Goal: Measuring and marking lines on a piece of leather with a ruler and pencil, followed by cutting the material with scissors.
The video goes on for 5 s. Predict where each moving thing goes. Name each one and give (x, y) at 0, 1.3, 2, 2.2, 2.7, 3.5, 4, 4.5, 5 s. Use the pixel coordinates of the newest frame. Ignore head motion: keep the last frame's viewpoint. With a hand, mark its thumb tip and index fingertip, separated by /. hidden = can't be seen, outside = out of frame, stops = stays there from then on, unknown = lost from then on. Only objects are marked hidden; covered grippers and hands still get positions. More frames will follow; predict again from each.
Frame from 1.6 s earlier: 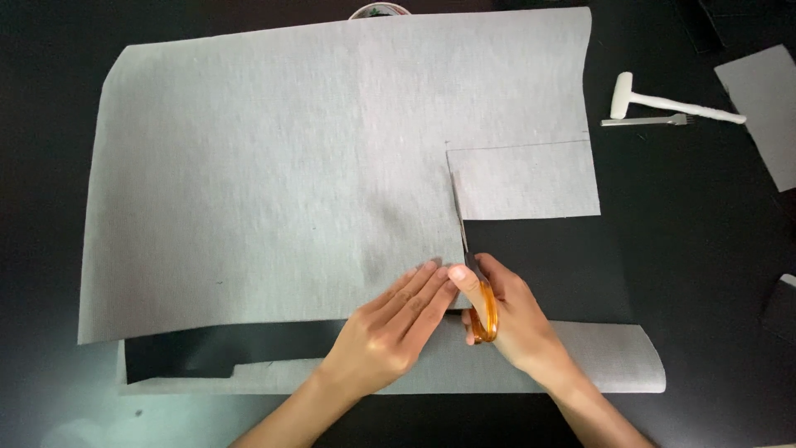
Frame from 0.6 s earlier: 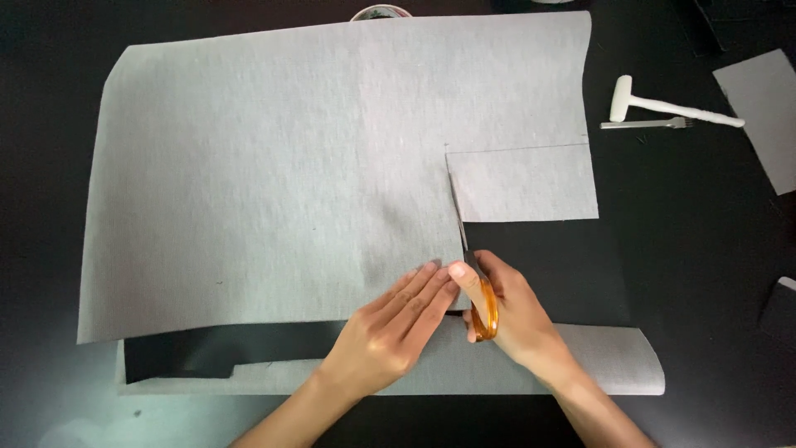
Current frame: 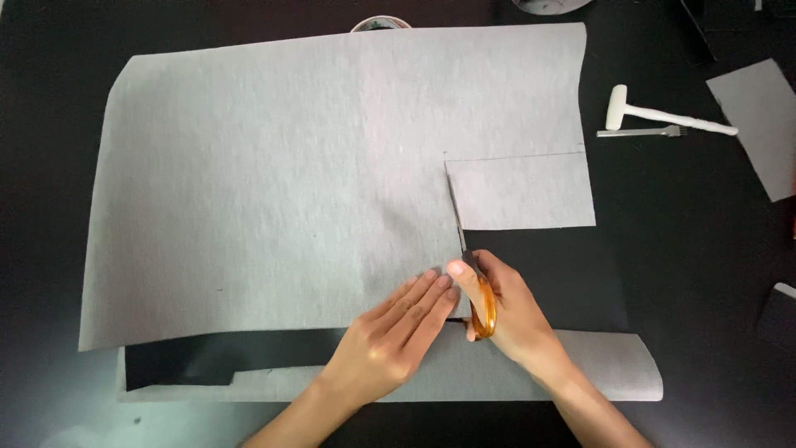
scissors with orange and black handles: (469, 258) (467, 245) (467, 236) (467, 237) (466, 221) (466, 211) (467, 201) (465, 194) (464, 190)
right hand: (451, 265)/(472, 294) (449, 249)/(478, 284) (449, 240)/(472, 273) (447, 242)/(465, 272) (451, 225)/(483, 260) (450, 215)/(478, 253) (467, 205)/(484, 244) (470, 193)/(481, 244) (475, 189)/(471, 242)

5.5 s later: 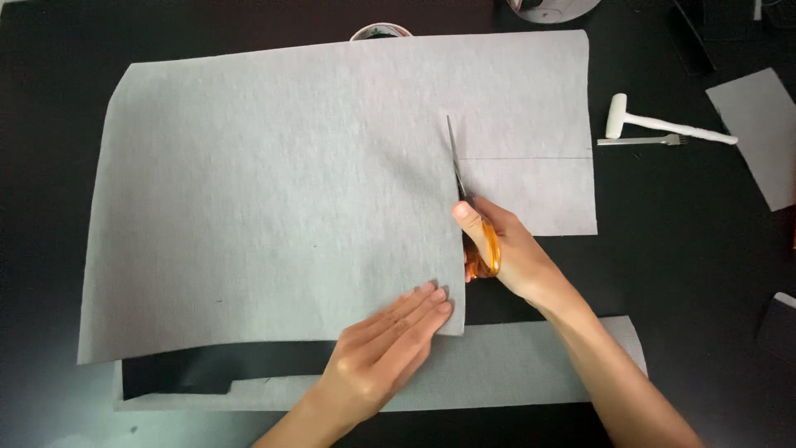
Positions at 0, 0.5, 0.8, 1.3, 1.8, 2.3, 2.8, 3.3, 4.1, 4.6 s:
scissors with orange and black handles: (464, 198) (463, 193) (462, 193) (482, 242) (717, 257) (718, 215) (698, 182) (724, 175) (717, 202) (700, 187)
left hand: (436, 328)/(448, 309) (439, 330)/(451, 307) (437, 328)/(452, 307) (438, 323)/(449, 304) (499, 250)/(539, 236) (530, 219)/(567, 203) (544, 234)/(569, 205) (546, 233)/(578, 209) (530, 227)/(555, 206) (527, 223)/(560, 208)
right hand: (455, 205)/(464, 241) (453, 197)/(475, 237) (450, 197)/(475, 236) (491, 253)/(477, 284) (689, 292)/(670, 279) (728, 245)/(682, 229) (712, 215)/(680, 210) (730, 205)/(726, 204) (738, 234)/(690, 224) (709, 204)/(687, 216)

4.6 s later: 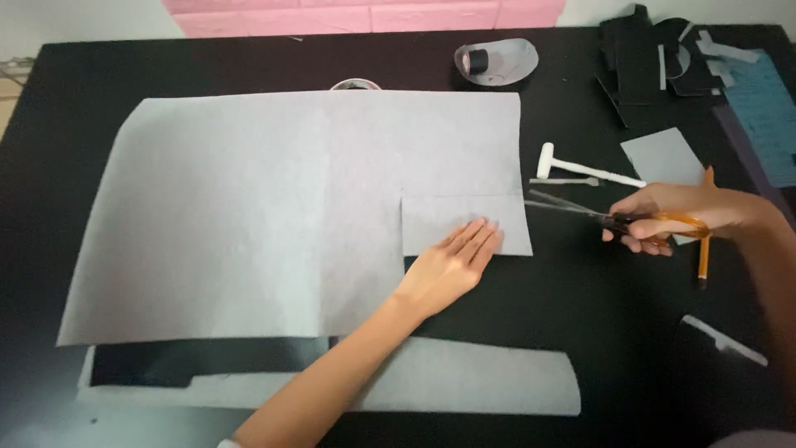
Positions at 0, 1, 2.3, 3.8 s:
scissors with orange and black handles: (616, 220) (590, 203) stops
left hand: (473, 248)/(497, 234) (493, 259)/(511, 238) stops
right hand: (621, 235)/(610, 246) (603, 217)/(576, 226) (610, 223)/(582, 231) (611, 217)/(584, 229)

